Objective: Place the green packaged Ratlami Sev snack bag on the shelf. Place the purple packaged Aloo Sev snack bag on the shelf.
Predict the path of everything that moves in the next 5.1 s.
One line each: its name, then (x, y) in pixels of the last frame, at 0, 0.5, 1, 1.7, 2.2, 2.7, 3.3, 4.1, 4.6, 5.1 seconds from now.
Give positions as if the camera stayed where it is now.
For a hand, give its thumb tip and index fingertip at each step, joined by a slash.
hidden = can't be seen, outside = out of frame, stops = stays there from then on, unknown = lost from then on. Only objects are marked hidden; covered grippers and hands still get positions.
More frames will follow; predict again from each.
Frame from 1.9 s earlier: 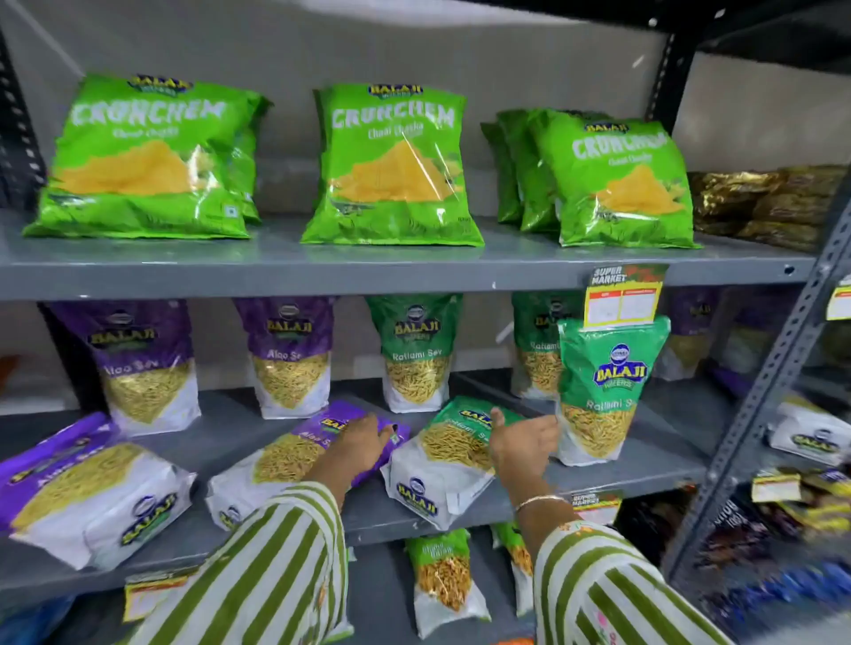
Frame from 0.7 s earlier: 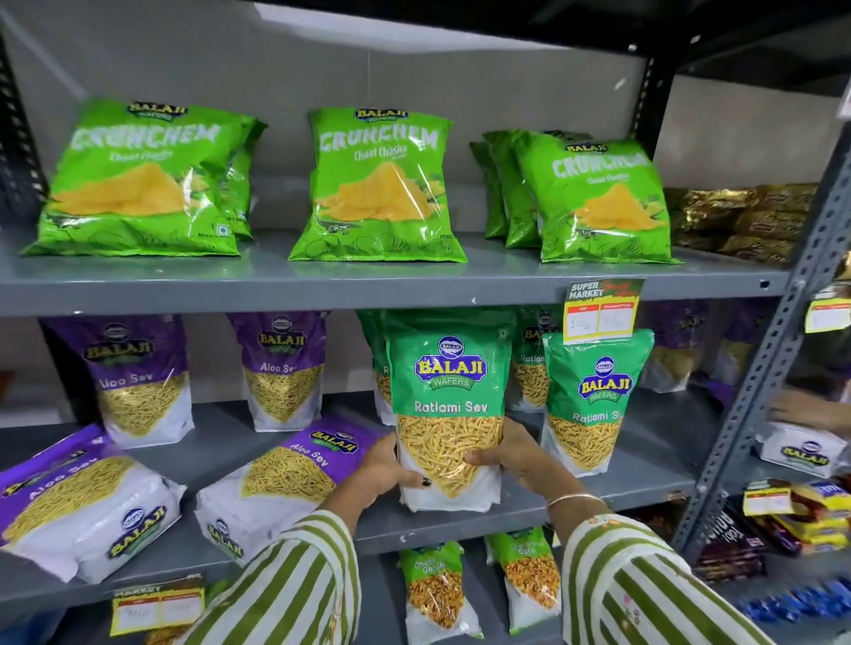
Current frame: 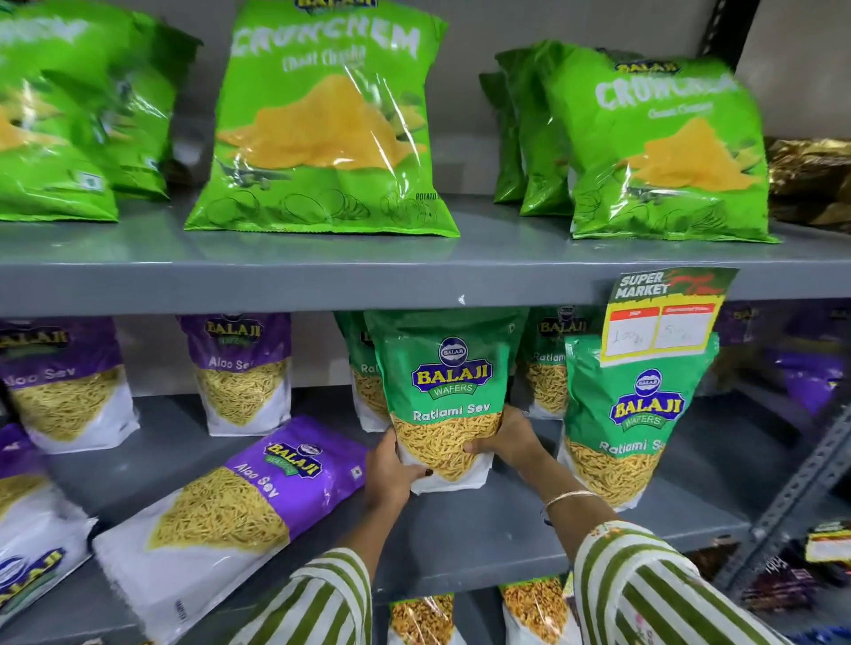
purple Aloo Sev snack bag: (239, 512) (239, 512) (240, 514) (231, 459) (245, 443) (274, 413) (272, 406) stops
purple Aloo Sev snack bag: (29, 525) (29, 525) (29, 525) (29, 525) (29, 525) (29, 525) (29, 525) (51, 528) (30, 491) (52, 444)
left hand: (429, 475)/(408, 437) (417, 475)/(394, 426) (197, 488)/(168, 493) (165, 558)/(176, 517) (195, 538)/(195, 483) (252, 480)/(236, 441) (155, 458)/(137, 438) outside outside outside
right hand: (466, 459)/(474, 423) (478, 458)/(489, 459) (286, 518)/(318, 561) (235, 559)/(247, 508) (264, 531)/(297, 460) (300, 469)/(320, 424) (291, 489)/(302, 491) outside/(47, 531) outside/(26, 526) (4, 537)/(27, 473)

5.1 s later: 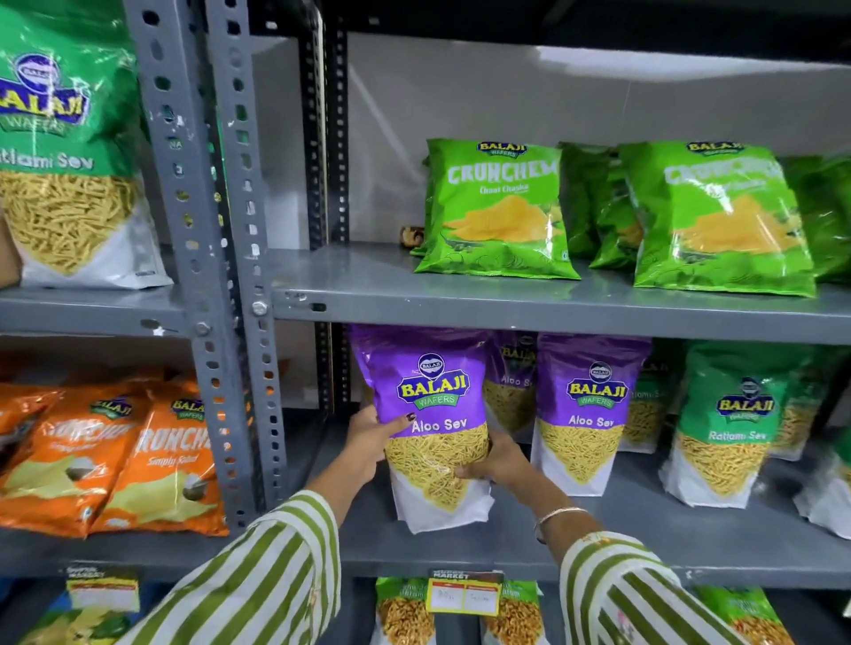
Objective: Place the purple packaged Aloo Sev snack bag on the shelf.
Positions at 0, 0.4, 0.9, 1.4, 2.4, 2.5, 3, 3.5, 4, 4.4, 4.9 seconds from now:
purple Aloo Sev snack bag: (585, 415) (585, 415) (585, 415) (585, 415) (585, 415) (585, 415) (585, 415) (562, 421) (529, 438) (539, 437) (528, 437)
purple Aloo Sev snack bag: (432, 426) (449, 418) (455, 420) (415, 425) (390, 433) (387, 432) (368, 435) stops
left hand: (411, 422)/(406, 410) (431, 409)/(424, 393) (446, 460)/(429, 433) (394, 497)/(380, 469) (372, 511)/(350, 479) (381, 511)/(336, 471) (575, 485)/(524, 436) (538, 488)/(513, 465) (512, 509)/(485, 479) (535, 503)/(493, 473) (524, 518)/(492, 474)
right hand: (458, 480)/(458, 440) (458, 454)/(474, 426) (467, 476)/(479, 440) (414, 502)/(440, 465) (403, 517)/(437, 476) (431, 515)/(470, 476) (608, 480)/(628, 454) (567, 494)/(576, 461) (546, 516)/(559, 480) (537, 340)/(546, 334) (560, 419)/(588, 394)

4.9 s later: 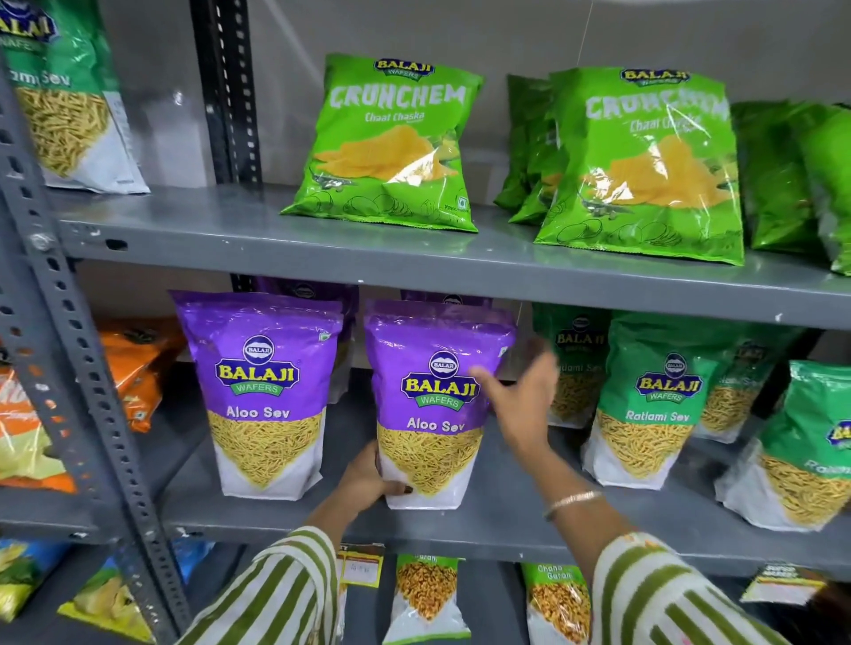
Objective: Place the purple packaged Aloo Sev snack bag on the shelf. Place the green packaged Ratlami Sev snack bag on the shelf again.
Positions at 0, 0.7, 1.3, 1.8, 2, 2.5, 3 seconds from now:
green Ratlami Sev snack bag: (652, 403) (652, 403) (633, 398) (610, 424) (618, 426) (610, 424) (607, 423)
left hand: (413, 492)/(395, 445) (448, 470)/(399, 397) (619, 475)/(583, 437) (593, 503)/(559, 472) (583, 503)/(559, 473) (601, 507)/(560, 473) (589, 503)/(565, 474)
right hand: (446, 392)/(495, 365) (518, 490)/(554, 459) (639, 479)/(645, 454) (628, 475)/(640, 437) (651, 361)/(677, 337) (694, 364)/(729, 364) (619, 503)/(628, 471)

